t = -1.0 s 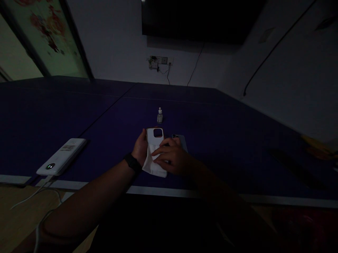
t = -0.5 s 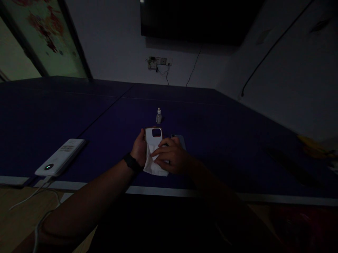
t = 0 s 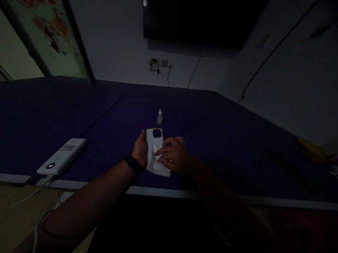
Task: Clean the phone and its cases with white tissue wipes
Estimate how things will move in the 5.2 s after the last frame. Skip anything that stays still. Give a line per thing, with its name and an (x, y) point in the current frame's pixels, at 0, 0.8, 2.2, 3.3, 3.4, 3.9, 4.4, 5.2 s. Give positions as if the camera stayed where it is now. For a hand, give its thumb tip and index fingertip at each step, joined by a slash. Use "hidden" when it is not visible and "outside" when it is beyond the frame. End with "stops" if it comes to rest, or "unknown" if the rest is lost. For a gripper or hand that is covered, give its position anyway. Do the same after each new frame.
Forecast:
white phone case: (155, 147) (156, 148) (154, 138) stops
white tissue wipe: (158, 161) (157, 162) (152, 147) (156, 142) (159, 142) (158, 146) (158, 149) (157, 145)
left hand: (145, 129)/(158, 132) (145, 131)/(159, 133) (145, 126)/(155, 123) (150, 125)/(160, 124) stops
right hand: (157, 160)/(157, 163) (157, 162)/(158, 165) (158, 156)/(150, 151) (159, 149)/(153, 143) (161, 148)/(157, 144) (163, 152)/(157, 148) (160, 155)/(157, 151) (161, 150)/(157, 148)

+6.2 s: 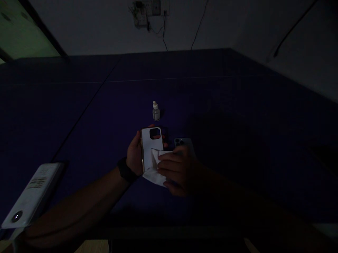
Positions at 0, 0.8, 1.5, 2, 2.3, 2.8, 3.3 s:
white tissue wipe: (157, 168) (150, 165) (153, 165) (151, 163) (152, 163) (154, 164) (150, 170)
right hand: (163, 180)/(158, 174) (154, 188)/(149, 165) (158, 198)/(151, 163) (157, 185)/(150, 162) (157, 178)/(151, 165) (159, 174)/(156, 170) (155, 189)/(147, 173)

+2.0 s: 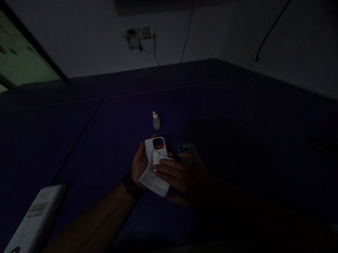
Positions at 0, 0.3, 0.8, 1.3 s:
white tissue wipe: (156, 174) (158, 175) (160, 175) (157, 182)
right hand: (165, 198)/(155, 174) (164, 190)/(157, 176) (167, 186)/(162, 182) (164, 203)/(154, 185)

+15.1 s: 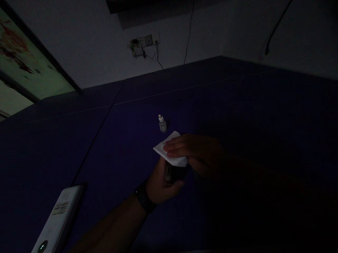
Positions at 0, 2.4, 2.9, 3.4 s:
white tissue wipe: (171, 148) (163, 167) (163, 163) (165, 169)
left hand: (187, 186)/(179, 151) (189, 193)/(181, 163) (176, 176)/(176, 158) (174, 176)/(173, 156)
right hand: (186, 157)/(168, 160) (179, 205)/(159, 185) (174, 185)/(152, 178) (176, 191)/(157, 188)

